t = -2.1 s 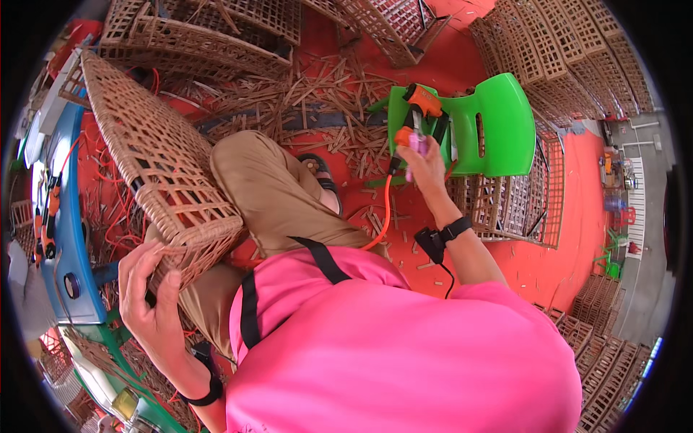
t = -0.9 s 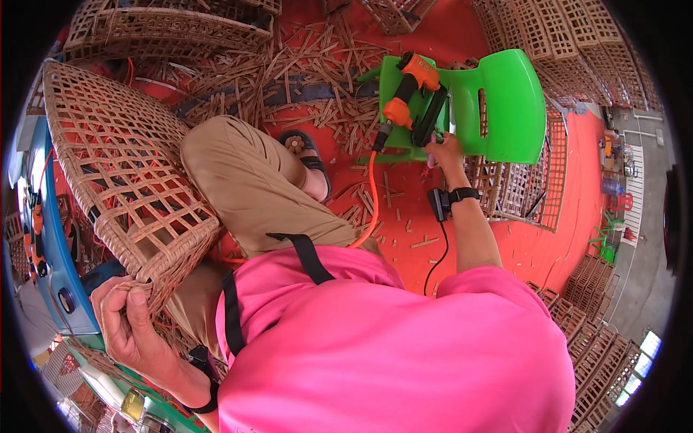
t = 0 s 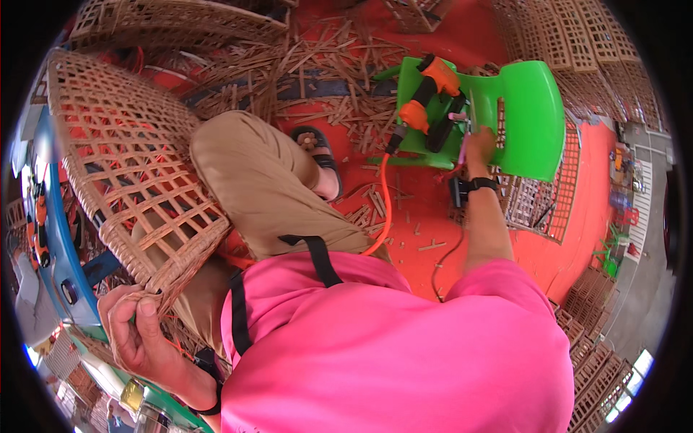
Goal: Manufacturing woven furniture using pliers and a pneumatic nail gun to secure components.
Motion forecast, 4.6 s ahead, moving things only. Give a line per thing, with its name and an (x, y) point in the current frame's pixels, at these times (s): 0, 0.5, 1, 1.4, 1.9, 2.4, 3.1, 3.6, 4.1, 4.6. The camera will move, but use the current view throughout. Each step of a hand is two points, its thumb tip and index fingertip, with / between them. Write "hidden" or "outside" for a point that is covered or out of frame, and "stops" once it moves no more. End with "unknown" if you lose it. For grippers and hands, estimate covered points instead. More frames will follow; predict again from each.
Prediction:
woven wicker furniture panel: (132, 173) (124, 214) (121, 234) (117, 236) (121, 230) (123, 231) (118, 239) (117, 233) (112, 240) (109, 249)
metal weaving awl with red cord: hidden hidden (555, 70) (221, 177) (225, 236) (222, 232) (228, 223) (232, 262) (224, 241) (224, 260)
left hand: (146, 299)/(142, 301) (178, 283)/(157, 288) (183, 285)/(167, 294) (186, 286)/(173, 295) (193, 282)/(179, 292) (193, 281)/(179, 291) (182, 286)/(170, 297) (188, 283)/(175, 292) (187, 283)/(170, 293) (178, 286)/(164, 298)
right hand: (472, 127)/(478, 131) (491, 133)/(496, 133) (538, 93)/(532, 91) (271, 263)/(253, 166) (244, 282)/(222, 244) (241, 275)/(223, 233) (250, 257)/(225, 219) (301, 312)/(225, 308) (281, 267)/(219, 263) (289, 286)/(214, 297)

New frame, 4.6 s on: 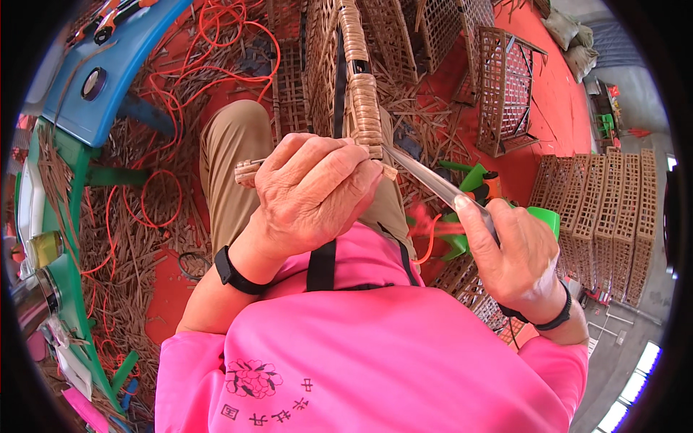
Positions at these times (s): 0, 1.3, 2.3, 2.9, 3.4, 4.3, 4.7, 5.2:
woven wicker furniture panel: (353, 87) (351, 85) (350, 73) (346, 68) stops
metal weaving awl with red cord: (439, 186) (432, 188) (453, 154) (420, 188) (419, 184) (430, 184) (440, 166) (426, 183)
left hand: (371, 172)/(371, 167) (371, 172)/(378, 166) (380, 168)/(386, 166) stops
right hand: (482, 222)/(467, 196) (460, 230)/(455, 200) (504, 164)/(482, 144) (452, 236)/(458, 217) (465, 250)/(466, 227) (490, 246)/(477, 219) (509, 200)/(489, 173) (477, 252)/(467, 234)

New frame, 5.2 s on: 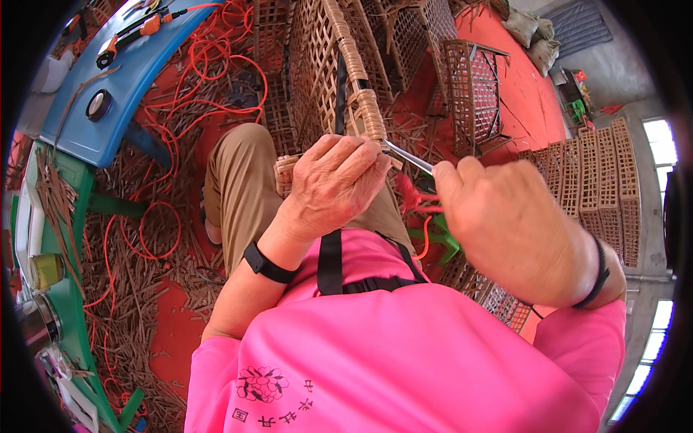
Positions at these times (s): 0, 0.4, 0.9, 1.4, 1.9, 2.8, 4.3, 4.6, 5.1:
woven wicker furniture panel: (342, 84) (342, 85) (345, 79) (342, 69) (356, 77) (364, 84) stops
metal weaving awl with red cord: (417, 162) (407, 168) (400, 156) (408, 141) (417, 142) (420, 143) (422, 146) (404, 157) (451, 152)
left hand: (377, 165)/(383, 158) (380, 168)/(383, 159) (377, 167)/(385, 154) (377, 154)/(380, 145) (379, 151)/(380, 140) (369, 167)/(381, 160) (374, 162)/(371, 153) (370, 163)/(361, 145) (375, 165)/(358, 147)
right hand: (468, 210)/(456, 195) (439, 207)/(442, 195) (427, 202)/(429, 193) (446, 175)/(449, 168) (459, 164)/(459, 162) (458, 153)/(447, 147) (457, 161)/(447, 153) (447, 198)/(436, 181) (473, 198)/(468, 171)

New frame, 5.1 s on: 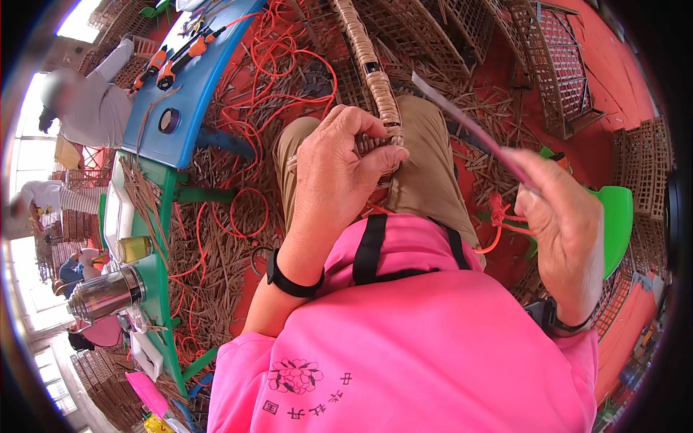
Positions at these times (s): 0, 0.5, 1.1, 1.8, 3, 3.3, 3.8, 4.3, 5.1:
metal weaving awl with red cord: (476, 132) (427, 96) (420, 92) (422, 91) (431, 97) (435, 105) (457, 144) (448, 120) (427, 151)
left hand: (400, 153)/(377, 136) (394, 158)/(373, 137) (394, 161)/(375, 144) (401, 157)/(375, 146) (404, 144)/(385, 131) (398, 145)/(386, 132) (401, 148)/(384, 139) (402, 147)/(383, 134) (397, 146)/(388, 126)
right hand: (509, 192)/(501, 156) (415, 147)/(419, 127) (409, 145)/(417, 121) (408, 140)/(420, 119) (424, 138)/(425, 133) (472, 142)/(466, 125) (511, 167)/(500, 149) (501, 121)/(488, 107) (462, 195)/(466, 180)

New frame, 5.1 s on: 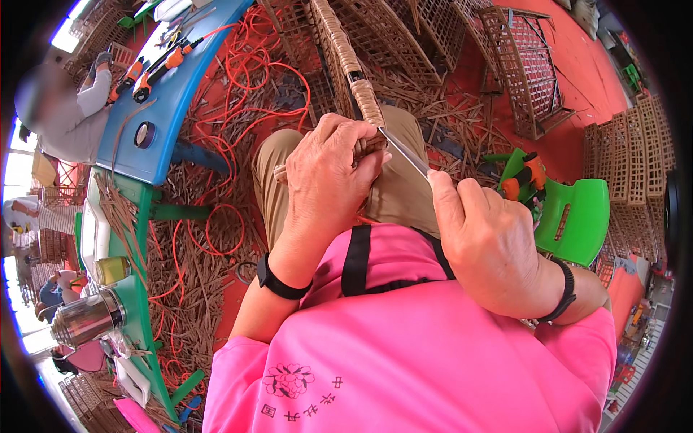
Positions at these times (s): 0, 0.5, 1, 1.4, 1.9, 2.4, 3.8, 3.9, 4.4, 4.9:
metal weaving awl with red cord: (412, 158) (423, 140) (424, 138) (425, 137) (423, 142) (418, 153) (431, 155) (432, 154) (427, 158) (423, 160)
left hand: (380, 155)/(371, 135) (376, 152)/(369, 128) (364, 183)/(374, 119) (377, 166)/(361, 130) (391, 155)/(364, 136) (385, 150)/(361, 138) (368, 166)/(365, 126) (372, 164)/(367, 128) (385, 156)/(368, 136) (391, 149)/(364, 134)
right hand: (447, 198)/(451, 183) (476, 166)/(466, 151) (477, 157)/(468, 144) (482, 156)/(470, 141) (476, 177)/(462, 155) (461, 199)/(448, 171) (462, 185)/(451, 161) (461, 187)/(451, 161) (449, 197)/(432, 163) (439, 200)/(429, 163)

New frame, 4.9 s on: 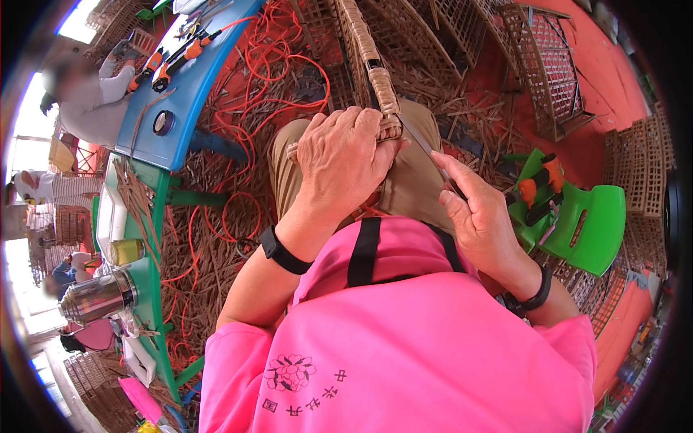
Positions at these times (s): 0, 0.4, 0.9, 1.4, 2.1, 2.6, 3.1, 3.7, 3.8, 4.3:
woven wicker furniture panel: (370, 67) (368, 68) (334, 47) (329, 37) (343, 37) (353, 63) (369, 70) (375, 67) (370, 69) (368, 62)
metal weaving awl with red cord: (431, 154) (428, 149) (428, 145) hidden hidden (429, 141) (441, 151) (450, 159) (458, 151) (473, 132)
left hand: (400, 141)/(373, 126) (404, 139)/(370, 131) (399, 138)/(373, 137) (419, 132)/(395, 120) (425, 128)/(405, 120) (380, 154)/(363, 127) (385, 158)/(373, 116) (391, 151)/(375, 129) (387, 149)/(372, 130) (398, 149)/(376, 129)
right hand: (446, 194)/(438, 156) (450, 193)/(440, 158) (456, 182)/(439, 149) (469, 168)/(457, 137) (468, 168)/(458, 136) (460, 176)/(443, 144) (460, 187)/(443, 153) (468, 193)/(457, 155) (494, 199)/(478, 164) (479, 185)/(480, 138)

